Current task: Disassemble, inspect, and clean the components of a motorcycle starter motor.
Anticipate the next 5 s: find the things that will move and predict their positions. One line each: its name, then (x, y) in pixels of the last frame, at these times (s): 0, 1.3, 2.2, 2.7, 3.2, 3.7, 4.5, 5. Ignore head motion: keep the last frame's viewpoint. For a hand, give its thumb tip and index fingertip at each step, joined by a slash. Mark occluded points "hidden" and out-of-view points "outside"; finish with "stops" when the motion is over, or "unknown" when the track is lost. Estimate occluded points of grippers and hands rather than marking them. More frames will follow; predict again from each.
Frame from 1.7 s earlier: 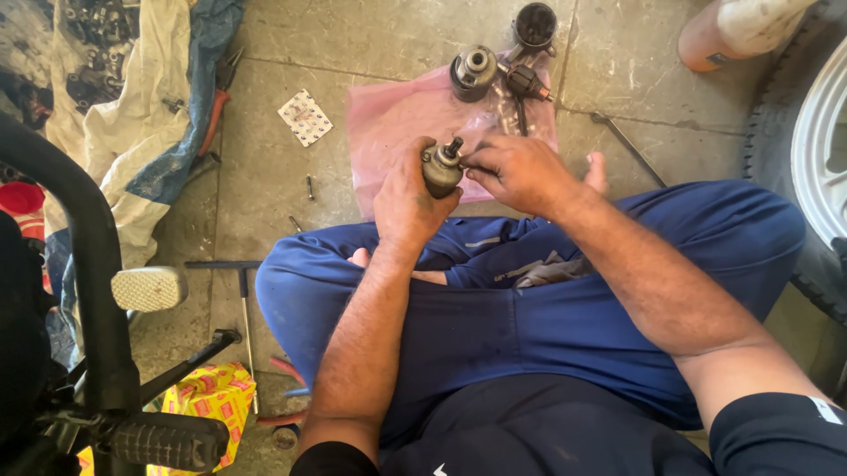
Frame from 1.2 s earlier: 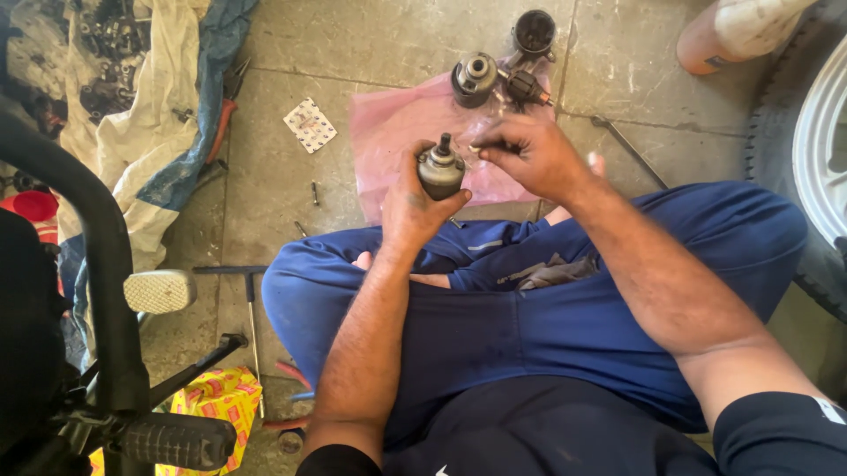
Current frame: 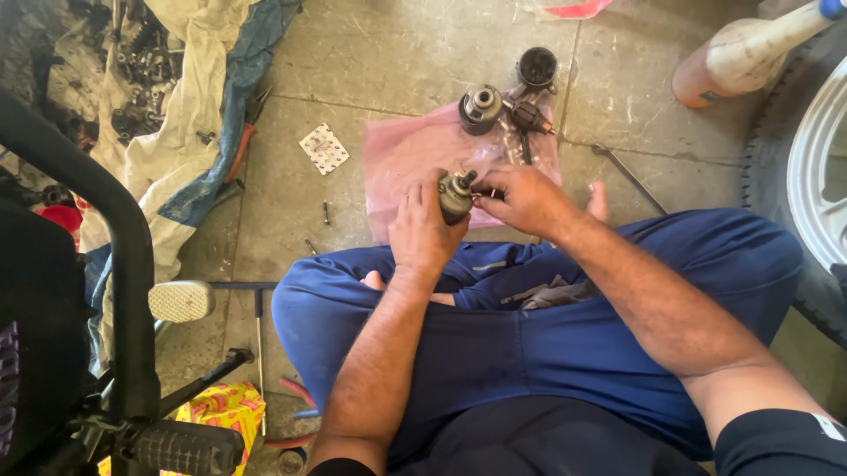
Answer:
grey cylindrical starter motor: (455, 197) (457, 200) (457, 200) (458, 192) (467, 194) (464, 190) stops
bent metal socket wrench: (487, 193) (490, 183) (488, 189) (499, 178) (497, 180) (496, 172) (497, 182) (504, 176)
left hand: (467, 218)/(442, 172) (479, 227)/(447, 173) (479, 228)/(449, 175) (480, 219)/(448, 168) (485, 222)/(457, 169) (484, 215)/(453, 165) (476, 215)/(451, 162) (489, 215)/(460, 165)
right hand: (478, 205)/(475, 191) (489, 187)/(485, 178) (483, 194)/(482, 182) (484, 188)/(483, 178) (485, 188)/(488, 176) (491, 173)/(499, 158) (492, 193)/(488, 182) (497, 182)/(495, 168)

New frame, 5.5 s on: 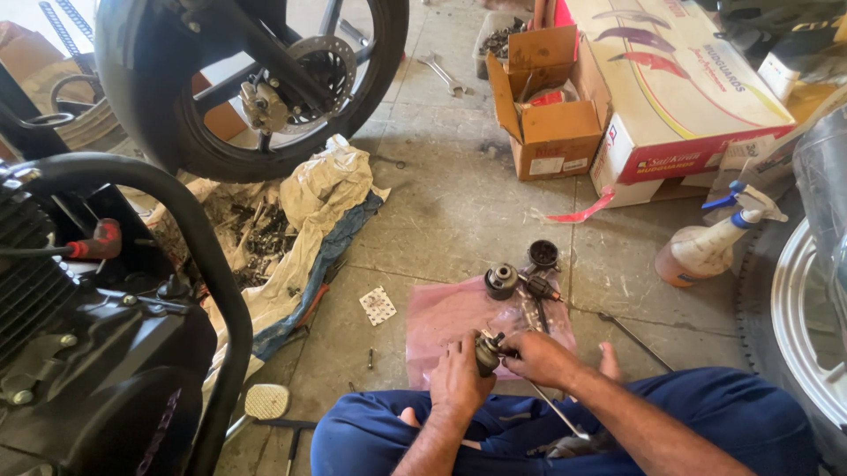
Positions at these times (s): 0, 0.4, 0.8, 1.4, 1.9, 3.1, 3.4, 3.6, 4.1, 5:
bent metal socket wrench: (532, 385) (510, 329) (505, 345) (506, 340) (507, 348) (506, 342) stops
right hand: (506, 362)/(503, 354) (503, 332)/(499, 324) (500, 357)/(496, 346) (504, 348)/(500, 339) (503, 357)/(498, 346) (495, 350)/(493, 342) (493, 352)/(493, 345) stops

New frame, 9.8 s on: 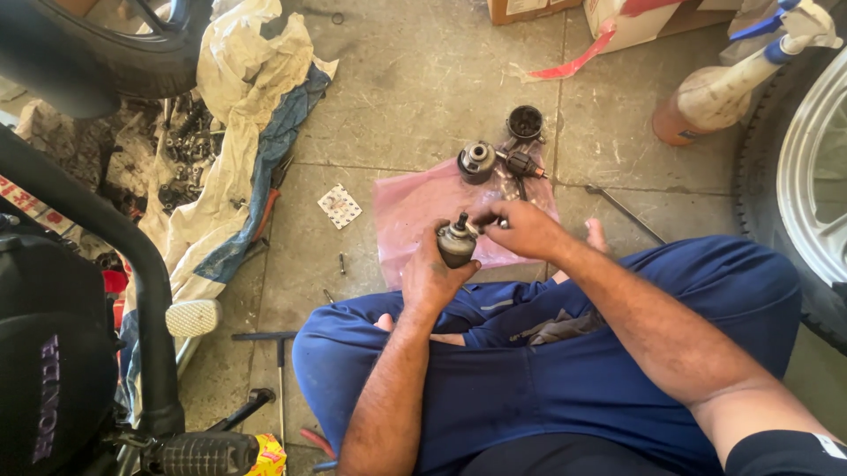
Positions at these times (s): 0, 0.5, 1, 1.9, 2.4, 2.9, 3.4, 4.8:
grey cylindrical starter motor: (457, 243) (455, 246) (434, 237) (392, 247) (434, 241) (432, 241) (437, 243) (449, 249)
bent metal socket wrench: (492, 223) (490, 229) (513, 199) (520, 188) (533, 175) (492, 212) (478, 231) (484, 242)
left hand: (478, 268)/(443, 223) (478, 269)/(442, 223) (464, 253)/(424, 219) (388, 259)/(394, 219) (446, 252)/(405, 209) (464, 253)/(422, 216) (468, 254)/(428, 218) (474, 258)/(440, 228)
right hand: (480, 237)/(477, 226) (475, 241)/(478, 232) (506, 209)/(503, 198) (514, 195)/(511, 186) (537, 186)/(531, 176) (493, 215)/(485, 204) (475, 236)/(470, 219) (478, 251)/(475, 239)

